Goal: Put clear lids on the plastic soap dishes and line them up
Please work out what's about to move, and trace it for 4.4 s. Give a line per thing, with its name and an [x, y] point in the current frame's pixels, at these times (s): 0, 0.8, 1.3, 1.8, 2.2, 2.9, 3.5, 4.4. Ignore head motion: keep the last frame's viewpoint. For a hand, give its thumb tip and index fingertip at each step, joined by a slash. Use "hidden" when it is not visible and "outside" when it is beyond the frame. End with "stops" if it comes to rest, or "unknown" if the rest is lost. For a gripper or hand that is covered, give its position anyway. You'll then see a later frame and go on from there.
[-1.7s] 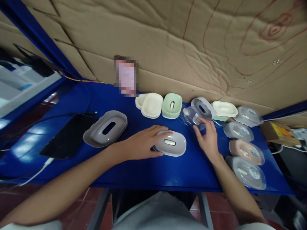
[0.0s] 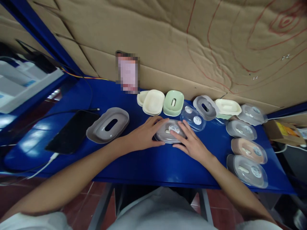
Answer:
grey soap dish: [169, 132] [252, 130] stops
clear plastic lid: [170, 130] [253, 128] stops
grey soap dish: [205, 107] [205, 107] [205, 107] [207, 106] [207, 112] [170, 131] [170, 131] [171, 133]
cream soap dish tray: [153, 102] [153, 102] [153, 102] [156, 115] [168, 133] hidden hidden hidden
clear plastic lid: [195, 120] [195, 120] [195, 120] [195, 120] [195, 120] [195, 120] [196, 120] [173, 131]
left hand: [165, 143]/[171, 121] [167, 147]/[178, 137] [163, 133]/[173, 121] [152, 127]/[153, 127] [160, 141]/[164, 133] [161, 144]/[170, 124] [159, 142]/[164, 128] [165, 145]/[171, 120]
right hand: [175, 146]/[170, 132] [251, 138]/[258, 129] [190, 127]/[191, 115] [205, 116]/[217, 103] [208, 117]/[210, 108] [171, 145]/[166, 134] [188, 132]/[194, 114] [174, 145]/[168, 134]

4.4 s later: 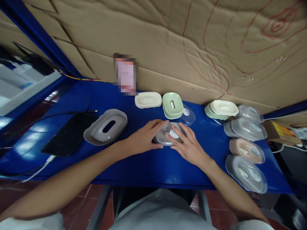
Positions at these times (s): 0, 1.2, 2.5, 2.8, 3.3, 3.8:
grey soap dish: [169, 134] [178, 149] [178, 148] [179, 149] [181, 143] [214, 113]
clear plastic lid: [170, 132] [181, 150] [180, 147] [181, 149] [183, 141] [215, 111]
green soap dish: [214, 114] [214, 114] [213, 113] [197, 110] stops
cream soap dish tray: [224, 107] [224, 107] [201, 107] [173, 103] stops
left hand: [163, 146]/[169, 121] [167, 157]/[177, 134] [166, 156]/[176, 137] [167, 158]/[177, 138] [170, 152]/[176, 126] [164, 134]/[168, 118]
right hand: [173, 146]/[166, 135] [201, 168]/[213, 152] [210, 116]/[221, 109] [206, 121]/[210, 111] [184, 155]/[184, 130] [209, 113]/[220, 108]

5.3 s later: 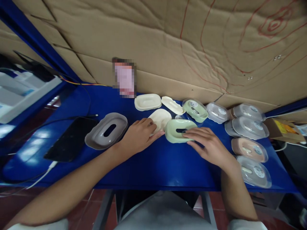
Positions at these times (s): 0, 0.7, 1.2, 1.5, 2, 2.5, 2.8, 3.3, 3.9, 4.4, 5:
green soap dish: [180, 130] [169, 136] [170, 139] [167, 139] [162, 135] [163, 134] [162, 135] [162, 135] [164, 134] [173, 134] [220, 108]
clear plastic lid: [179, 118] [179, 118] [179, 118] [174, 118] [179, 124] [163, 131] [162, 133] [162, 134] [164, 132] [174, 132] [221, 106]
left hand: [160, 133]/[155, 131] [161, 147]/[166, 143] [160, 149]/[163, 148] [160, 151]/[161, 148] [155, 142]/[162, 126] [157, 142]/[163, 123] [153, 143]/[161, 127] [157, 141]/[165, 124] [162, 141]/[170, 124] [167, 145]/[170, 119] [166, 143]/[172, 136]
right hand: [187, 142]/[181, 139] [173, 150]/[168, 143] [177, 146]/[172, 139] [178, 139]/[173, 127] [182, 133]/[182, 122] [173, 143]/[160, 134] [173, 145]/[158, 138] [172, 144]/[161, 137] [169, 144]/[165, 131] [183, 140]/[178, 122] [219, 116]/[226, 103]

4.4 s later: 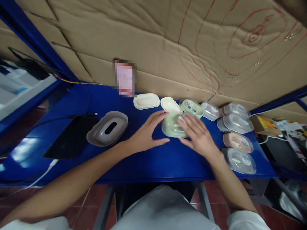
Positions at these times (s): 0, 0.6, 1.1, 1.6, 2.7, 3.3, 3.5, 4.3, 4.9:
green soap dish: [175, 126] [212, 106] [216, 107] stops
clear plastic lid: [176, 124] [213, 104] [217, 106] stops
green soap dish: [192, 109] [192, 109] [191, 107] [192, 108] [178, 114] [167, 122] [168, 123] [166, 124] [165, 123]
cream soap dish tray: [146, 101] [146, 101] [146, 101] [146, 101] [160, 119] hidden hidden hidden hidden
clear plastic lid: [191, 106] [191, 106] [186, 107] [162, 128] [154, 141] [154, 141] [154, 141] [154, 141] [148, 143]
left hand: [167, 139]/[170, 115] [166, 138]/[171, 132] [163, 136]/[169, 131] [159, 136]/[164, 131] [160, 129]/[160, 126] [161, 148]/[163, 127] [159, 145]/[163, 126] [158, 133]/[157, 128] [150, 146]/[158, 126]
right hand: [181, 134]/[177, 118] [212, 114]/[218, 102] [189, 117]/[190, 108] [191, 116]/[192, 108] [180, 126]/[177, 118] [172, 133]/[166, 129] [171, 135]/[165, 129] [168, 137]/[164, 131] [171, 135]/[164, 128]

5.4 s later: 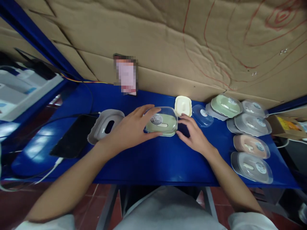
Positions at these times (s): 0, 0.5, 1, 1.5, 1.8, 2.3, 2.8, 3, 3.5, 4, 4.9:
green soap dish: [163, 125] [166, 124] [160, 119] [151, 109] stops
clear plastic lid: [158, 132] [165, 122] [160, 117] [151, 107] stops
cream soap dish tray: [183, 105] [183, 105] [183, 107] [180, 123] [173, 129] [164, 132] [169, 140] [169, 140] hidden hidden hidden
grey soap dish: [106, 125] [106, 125] [106, 125] [106, 125] [106, 125] [109, 118] [161, 119] [168, 120] [166, 129] [169, 126] [167, 127]
clear plastic lid: [203, 116] [203, 116] [203, 116] [203, 116] [199, 113] [194, 115] [194, 115] [194, 115] [194, 115] [193, 113] [167, 125]
right hand: [176, 134]/[173, 121] [173, 136]/[170, 120] [178, 126]/[180, 110] [196, 117]/[191, 122] [197, 120]/[201, 111] [177, 135]/[172, 128] [167, 155]/[179, 119] [178, 138]/[177, 122] [174, 142]/[169, 132] [186, 125]/[187, 112] [176, 137]/[170, 123]

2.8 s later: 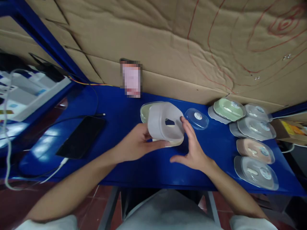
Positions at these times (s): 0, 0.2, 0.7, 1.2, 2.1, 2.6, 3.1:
green soap dish: [145, 113] [145, 113] [145, 113] [145, 113] [145, 113] [145, 113] [155, 108]
clear plastic lid: [146, 109] [146, 109] [146, 109] [146, 109] [146, 109] [146, 109] [155, 103]
grey soap dish: [166, 122] [172, 123] [169, 133] [171, 129] [170, 130] [170, 128] [183, 122]
clear plastic lid: [197, 118] [197, 118] [197, 118] [195, 116] [170, 127] [170, 126] [184, 120]
left hand: [176, 146]/[175, 137] [166, 143]/[167, 136] [162, 145]/[164, 138] [162, 139]/[164, 137] [165, 138]/[170, 119] [165, 142]/[169, 122] [158, 123]/[157, 110]
right hand: [170, 158]/[182, 122] [181, 141]/[181, 125] [177, 145]/[171, 135] [188, 128]/[190, 115] [178, 140]/[173, 125] [177, 143]/[172, 129] [186, 133]/[185, 120]

